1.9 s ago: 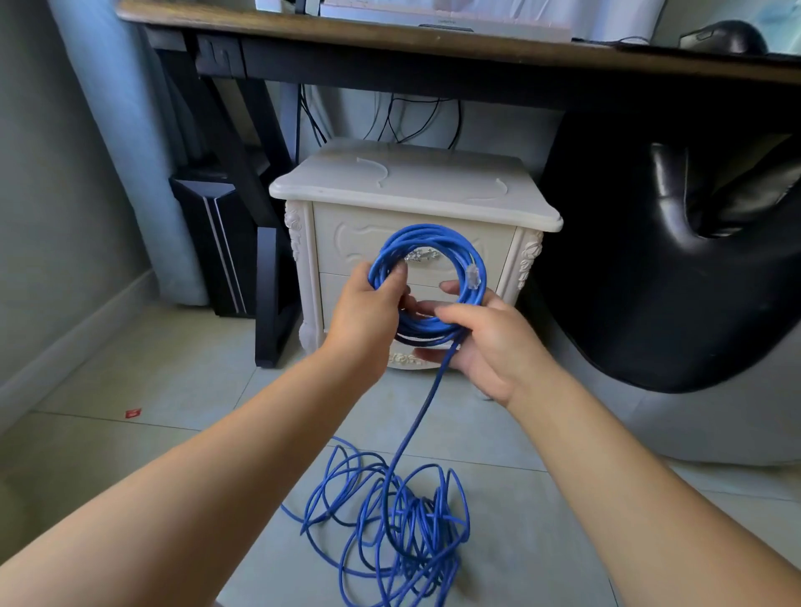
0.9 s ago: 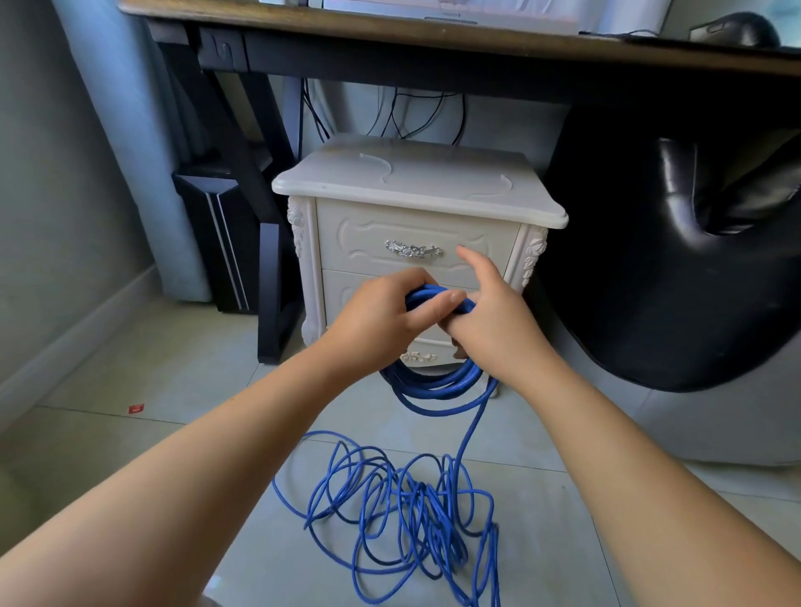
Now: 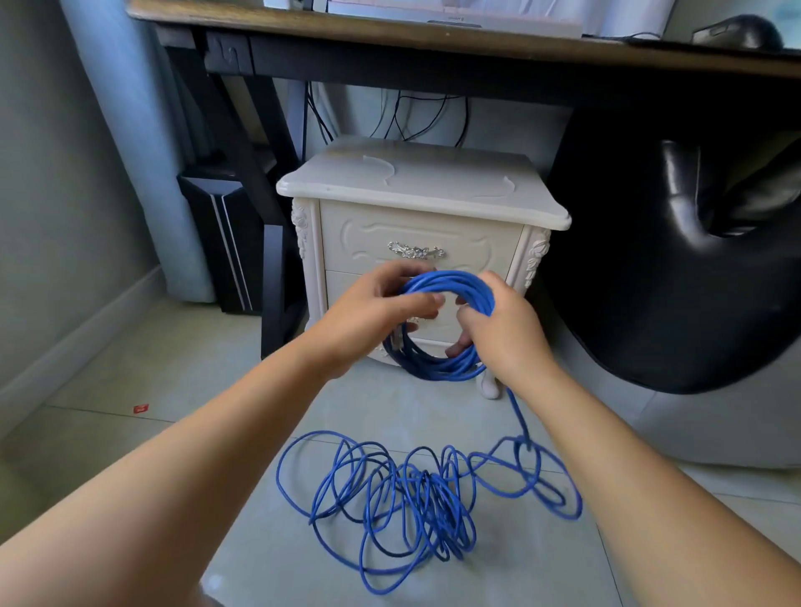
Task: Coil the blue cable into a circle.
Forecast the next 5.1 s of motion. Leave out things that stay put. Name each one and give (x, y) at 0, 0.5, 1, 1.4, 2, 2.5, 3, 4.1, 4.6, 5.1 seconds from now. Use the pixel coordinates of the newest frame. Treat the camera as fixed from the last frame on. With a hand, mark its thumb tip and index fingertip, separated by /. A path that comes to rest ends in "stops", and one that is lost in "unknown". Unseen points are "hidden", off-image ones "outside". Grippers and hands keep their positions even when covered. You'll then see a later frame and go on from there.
blue cable: (438, 369) (434, 380) (427, 343) (444, 359) (437, 372) (409, 330) (445, 362) (506, 311) (553, 297) (478, 371)
left hand: (433, 306)/(439, 280) (412, 301)/(431, 298) (395, 282)/(406, 274) (433, 298)/(420, 245) (424, 291)/(435, 293) (379, 267)/(385, 264) (457, 285)/(440, 267) (465, 364)/(481, 340) (418, 309)/(421, 322) (404, 268)/(427, 278)
right hand: (469, 313)/(454, 297) (428, 318)/(437, 296) (429, 310)/(434, 298) (481, 313)/(462, 300) (445, 302)/(450, 287) (443, 265)/(419, 271) (471, 307)/(455, 293) (493, 263)/(493, 268) (538, 252)/(535, 251) (493, 300)/(490, 306)

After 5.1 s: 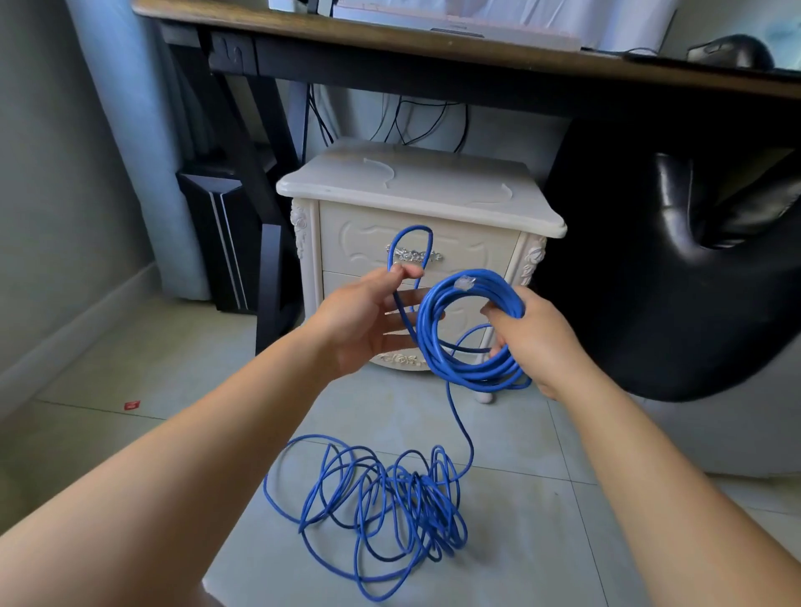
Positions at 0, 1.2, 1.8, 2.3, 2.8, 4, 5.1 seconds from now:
blue cable: (473, 374) (423, 375) (424, 357) (429, 407) (416, 373) (407, 368) (424, 348)
left hand: (403, 270)/(425, 281) (430, 273)/(411, 299) (390, 252)/(401, 283) (424, 347)/(457, 295) (391, 283)/(410, 249) (389, 299)/(403, 286) (411, 288)/(408, 291)
right hand: (489, 304)/(486, 310) (426, 337)/(448, 346) (425, 307)/(425, 292) (442, 354)/(422, 336) (418, 340)/(424, 339) (429, 319)/(419, 319) (430, 309)/(431, 315)

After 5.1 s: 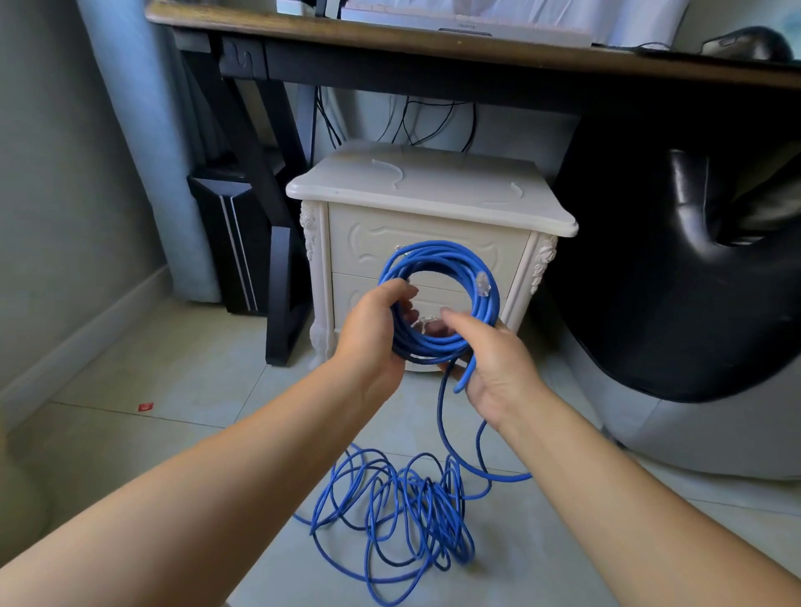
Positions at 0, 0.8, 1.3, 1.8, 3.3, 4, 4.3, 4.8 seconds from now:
blue cable: (436, 349) (503, 320) (508, 302) (502, 304) (425, 398) (420, 378) (413, 344) (440, 358)
left hand: (422, 290)/(419, 293) (468, 321)/(468, 334) (444, 306)/(439, 309) (411, 286)/(425, 290) (449, 318)/(445, 305) (427, 290)/(414, 307) (397, 251)/(395, 278) (417, 263)/(423, 292)
right hand: (441, 311)/(442, 316) (502, 293)/(489, 294) (502, 284)/(508, 280) (489, 290)/(501, 282) (446, 340)/(443, 335) (423, 333)/(439, 321) (424, 332)/(420, 347) (448, 308)/(460, 300)

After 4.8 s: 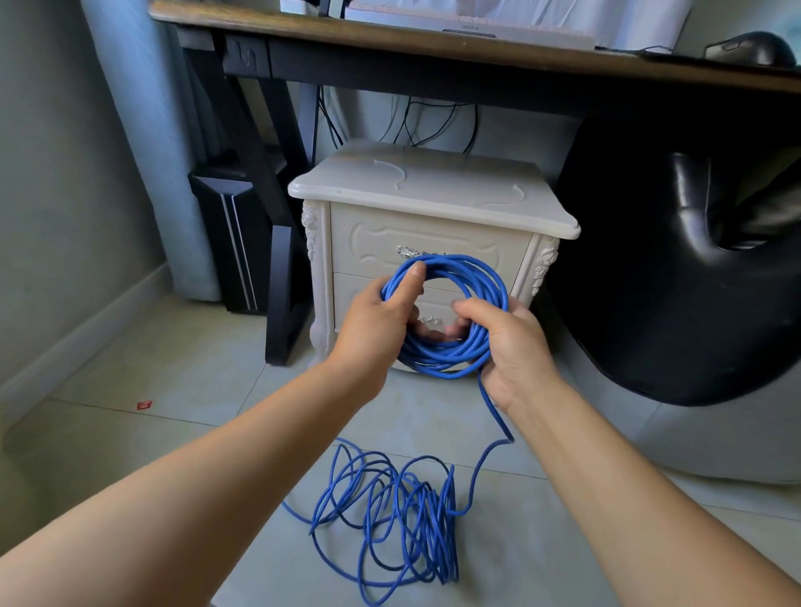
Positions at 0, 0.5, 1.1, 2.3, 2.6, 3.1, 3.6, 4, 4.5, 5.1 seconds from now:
blue cable: (443, 359) (497, 327) (454, 432) (419, 338) (442, 351) (439, 394) (410, 318) (432, 333) (459, 353) (447, 398)
left hand: (421, 264)/(427, 293) (450, 341)/(486, 341) (496, 349)/(482, 341) (361, 233)/(379, 274) (395, 248)/(416, 288) (465, 324)/(435, 330) (386, 227)/(380, 260) (400, 243)/(411, 285) (442, 283)/(428, 267) (452, 326)/(435, 328)
right hand: (452, 309)/(464, 301) (500, 296)/(524, 306) (446, 364)/(456, 332) (457, 267)/(431, 267) (455, 285)/(460, 286) (440, 328)/(446, 285) (473, 289)/(441, 311) (428, 295)/(445, 309) (487, 313)/(481, 298) (443, 328)/(453, 315)

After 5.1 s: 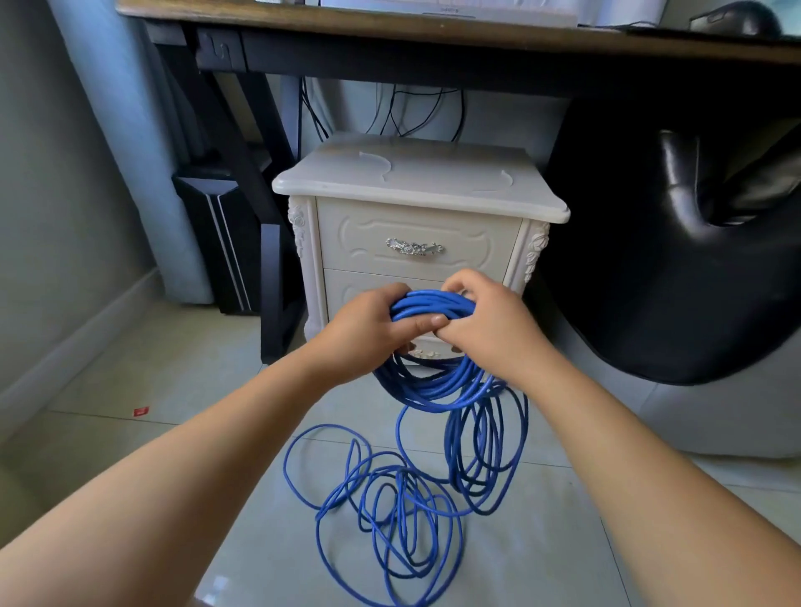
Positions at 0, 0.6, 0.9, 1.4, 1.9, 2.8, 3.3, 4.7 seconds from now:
blue cable: (438, 389) (465, 348) (456, 362) (446, 417) (423, 387) (498, 305) (509, 298) (466, 358)
left hand: (440, 316)/(423, 320) (421, 225)/(415, 277) (442, 285)/(436, 303) (468, 333)/(445, 312) (409, 289)/(395, 299) (425, 351)/(428, 349) (441, 368)/(441, 356) (385, 316)/(398, 308)
right hand: (431, 319)/(441, 305) (461, 303)/(471, 293) (475, 319)/(472, 275) (456, 353)/(448, 335) (417, 322)/(417, 311) (491, 276)/(487, 270) (507, 266)/(504, 265) (493, 310)/(486, 306)

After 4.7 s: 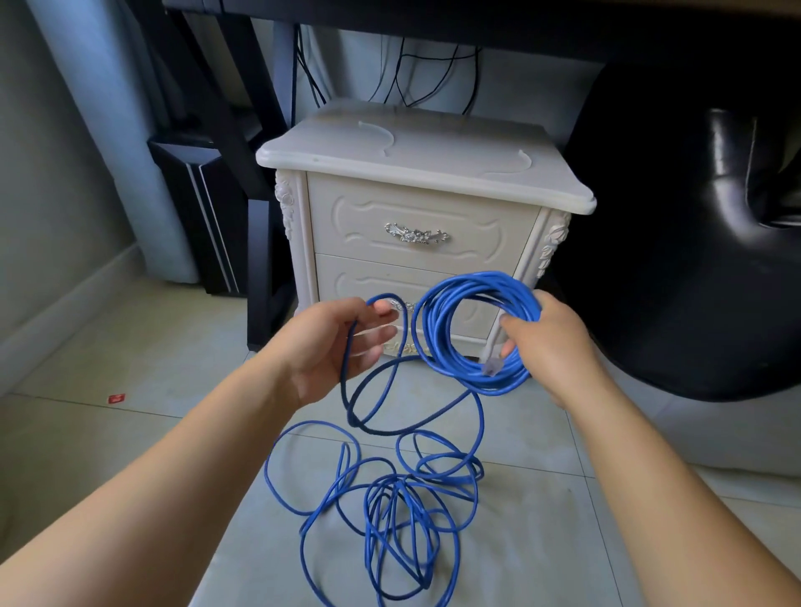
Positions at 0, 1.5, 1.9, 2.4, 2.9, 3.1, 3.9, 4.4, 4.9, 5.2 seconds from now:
blue cable: (473, 374) (381, 407) (383, 400) (397, 405) (388, 390) (382, 378) (415, 427) (407, 412) (423, 396) (422, 420)
left hand: (379, 320)/(396, 312) (393, 331)/(391, 316) (393, 313)/(394, 304) (410, 338)/(408, 321) (394, 282)/(383, 299) (363, 262)/(360, 291) (447, 337)/(435, 330) (421, 327)/(395, 336) (405, 288)/(409, 319) (408, 355)/(438, 271)
right hand: (506, 317)/(499, 312) (477, 309)/(481, 306) (401, 327)/(393, 339) (424, 357)/(412, 331) (427, 307)/(415, 334) (394, 335)/(398, 339) (425, 355)/(428, 332) (411, 361)/(424, 330) (425, 345)/(436, 320) (436, 371)/(430, 343)

